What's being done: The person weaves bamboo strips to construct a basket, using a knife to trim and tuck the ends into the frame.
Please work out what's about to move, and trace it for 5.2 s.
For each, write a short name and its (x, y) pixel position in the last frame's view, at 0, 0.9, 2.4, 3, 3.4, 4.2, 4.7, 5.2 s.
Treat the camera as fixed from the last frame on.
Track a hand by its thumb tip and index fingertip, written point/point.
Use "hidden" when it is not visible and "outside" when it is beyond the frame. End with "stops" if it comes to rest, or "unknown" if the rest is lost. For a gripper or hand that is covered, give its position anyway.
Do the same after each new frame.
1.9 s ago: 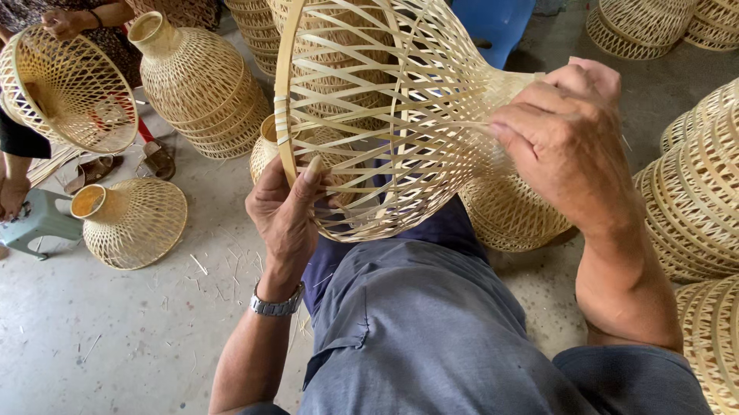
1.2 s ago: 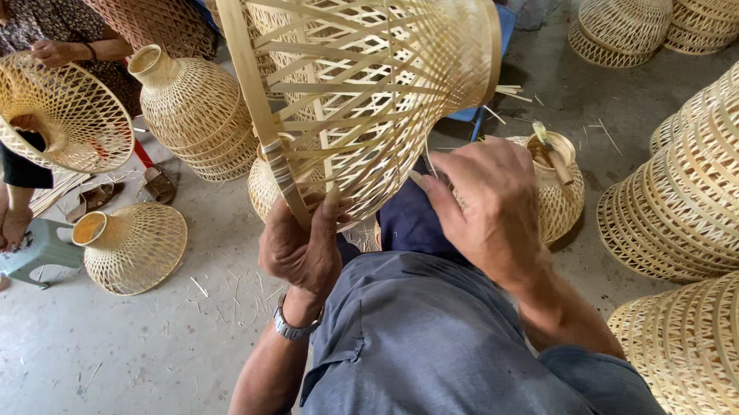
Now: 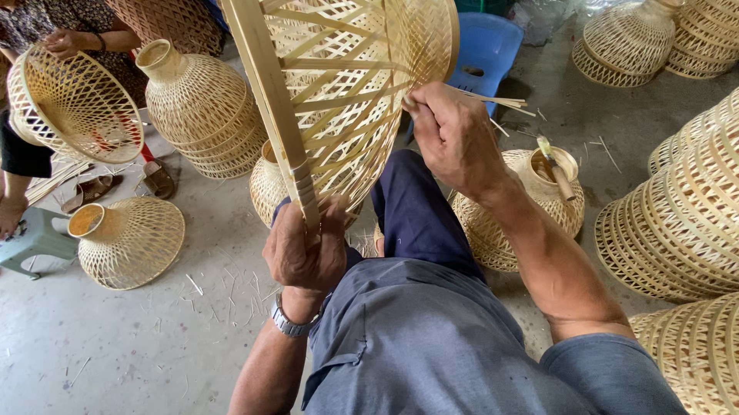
woven bamboo basket: (344, 81) (333, 84) (315, 84) (355, 109) (384, 110) (378, 118) stops
thin bamboo strip: (406, 97) (399, 100) (495, 54) (505, 117) (510, 135) hidden hidden hidden
left hand: (337, 200)/(317, 194) (327, 202)/(301, 198) (281, 173)/(264, 159) (246, 169)/(246, 154) (261, 164)/(268, 145) (352, 164)/(338, 157) (343, 170)/(329, 157) (323, 165)/(307, 149)
right hand: (416, 104)/(414, 104) (403, 110)/(404, 109) (471, 44)/(471, 63) (454, 137)/(470, 129) (457, 138)/(477, 139) (431, 167)/(457, 169) (442, 166)/(464, 168) (441, 163)/(464, 165)

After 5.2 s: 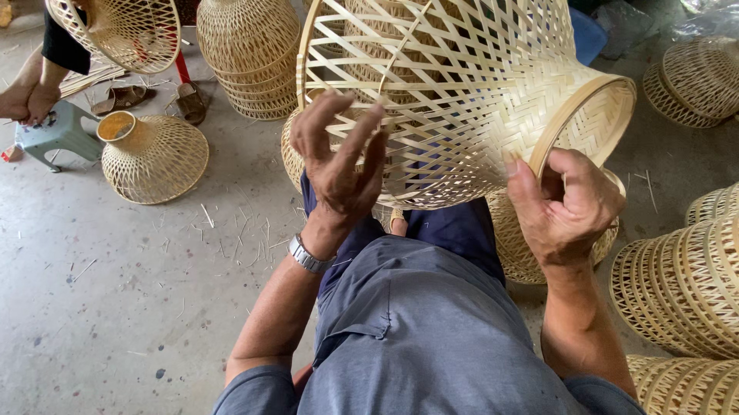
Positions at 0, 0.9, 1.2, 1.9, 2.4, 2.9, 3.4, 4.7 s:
woven bamboo basket: (456, 98) (437, 112) (424, 110) (417, 144) (416, 143) (416, 131) (414, 116) (449, 54)
thin bamboo strip: hidden hidden (584, 158) (401, 93) (389, 94) (476, 109) (532, 208) hidden
left hand: (390, 129)/(383, 107) (325, 99)/(324, 76) (354, 98)/(353, 75) (380, 80)/(385, 65) (385, 80)/(388, 65) (363, 80)/(368, 61) (336, 62)/(342, 49) (331, 78)/(341, 65)
right hand: (514, 159)/(539, 167) (557, 199)/(551, 196) (577, 165)/(547, 165) (405, 89)/(408, 85) (389, 92)/(395, 90) (483, 114)/(475, 120) (525, 181)/(523, 174) (526, 100)/(534, 104)

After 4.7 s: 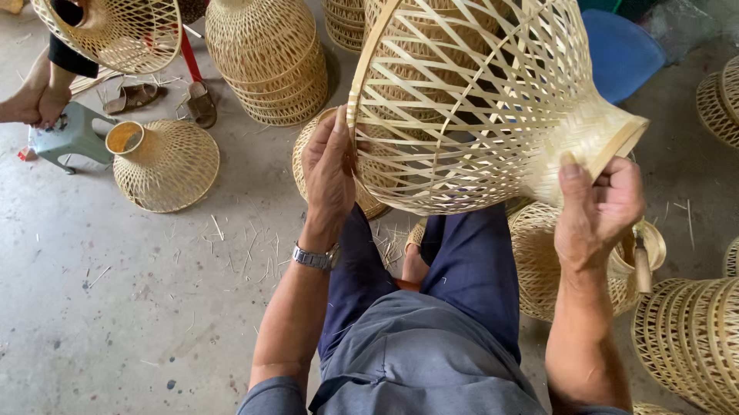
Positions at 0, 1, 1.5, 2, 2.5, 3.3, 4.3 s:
woven bamboo basket: (479, 104) (493, 112) (490, 107) (475, 108) (471, 117) (470, 126) (496, 120)
left hand: (339, 123)/(351, 106) (351, 141)/(353, 116) (339, 128)/(352, 114) (338, 136)/(342, 122) (340, 142)/(344, 122) (350, 142)/(351, 122) (350, 135)/(360, 115)
right hand: (569, 165)/(578, 166) (592, 173)/(606, 172) (565, 185)/(582, 189) (509, 214)/(518, 220) (507, 219)/(510, 226) (528, 215)/(531, 212) (599, 190)/(589, 200)

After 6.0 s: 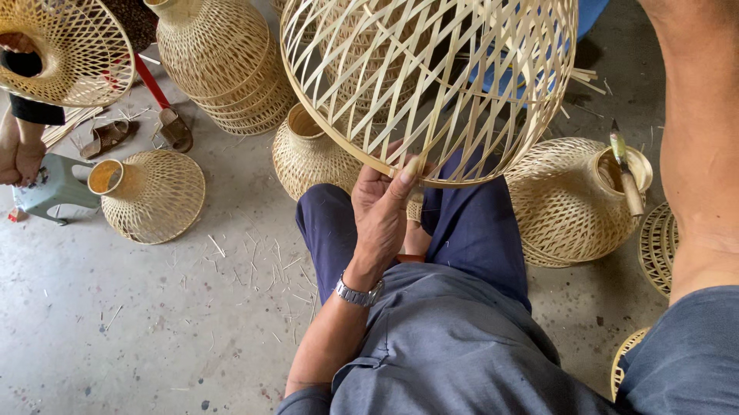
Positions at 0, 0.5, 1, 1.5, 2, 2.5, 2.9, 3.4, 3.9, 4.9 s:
woven bamboo basket: (427, 69) (508, 68) (523, 102) (529, 110) (500, 116) (502, 79) (488, 25) (494, 27) (513, 43) (542, 62)
left hand: (407, 175)/(401, 147) (405, 181)/(415, 145) (374, 174)/(359, 137) (394, 183)/(387, 158) (402, 168)/(398, 168) (390, 178)/(400, 178) (398, 174)/(398, 180) (400, 167)/(403, 177) (396, 165)/(402, 176) (381, 174)/(392, 186)

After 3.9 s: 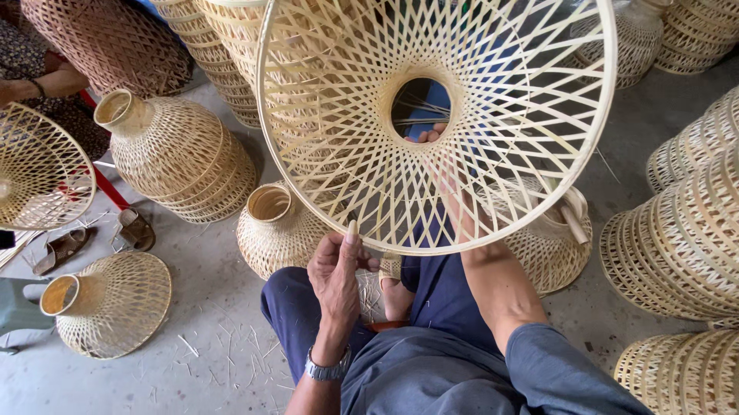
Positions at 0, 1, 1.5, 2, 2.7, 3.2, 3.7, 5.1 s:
woven bamboo basket: (430, 110) (457, 123) (459, 119) (415, 141) (381, 158) (384, 153) (382, 163) (380, 172)
left hand: (350, 234)/(358, 242) (338, 243)/(352, 251) (337, 240)/(342, 246) (236, 140)/(287, 116) (304, 220)/(311, 197) (262, 195)/(275, 175) (252, 186)/(265, 173) (294, 186)/(310, 180)
right hand: (459, 131)/(440, 128) (475, 151)/(460, 140) (478, 136)/(474, 133) (510, 139)/(503, 139) (481, 162)/(479, 174) (485, 166)/(490, 174) (486, 164)/(488, 163) (482, 160)/(482, 161)

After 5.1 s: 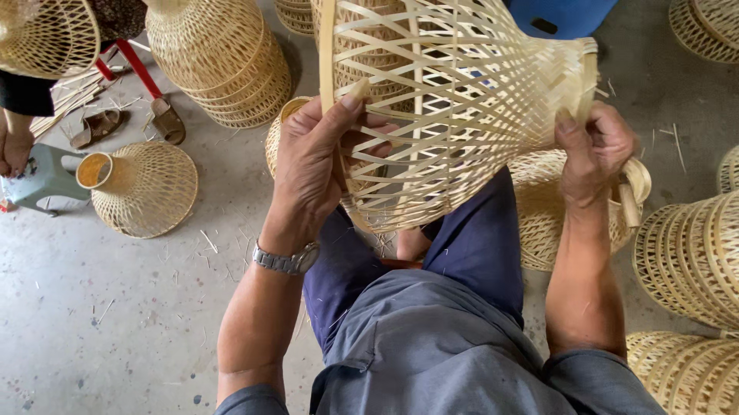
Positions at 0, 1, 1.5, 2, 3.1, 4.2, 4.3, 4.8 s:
woven bamboo basket: (445, 104) (389, 75) (410, 80) (390, 66) (355, 59) (370, 69) (363, 66) (361, 69)
wooden-handled knife: (628, 198) (609, 153) (617, 182) (577, 130) (394, 139) (500, 127) (516, 119) (413, 178)
left hand: (348, 96)/(367, 94) (318, 83)/(331, 79) (311, 86)/(341, 87) (265, 69)/(298, 64) (257, 58)/(293, 46) (295, 69)/(318, 58) (300, 67)/(321, 59) (283, 68)/(310, 59)
right hand: (567, 116)/(565, 119) (594, 180)/(611, 161) (601, 183)/(603, 175) (559, 160)/(569, 103) (366, 150)/(381, 73) (408, 116)/(362, 93) (403, 114)/(360, 91) (375, 179)/(348, 138)

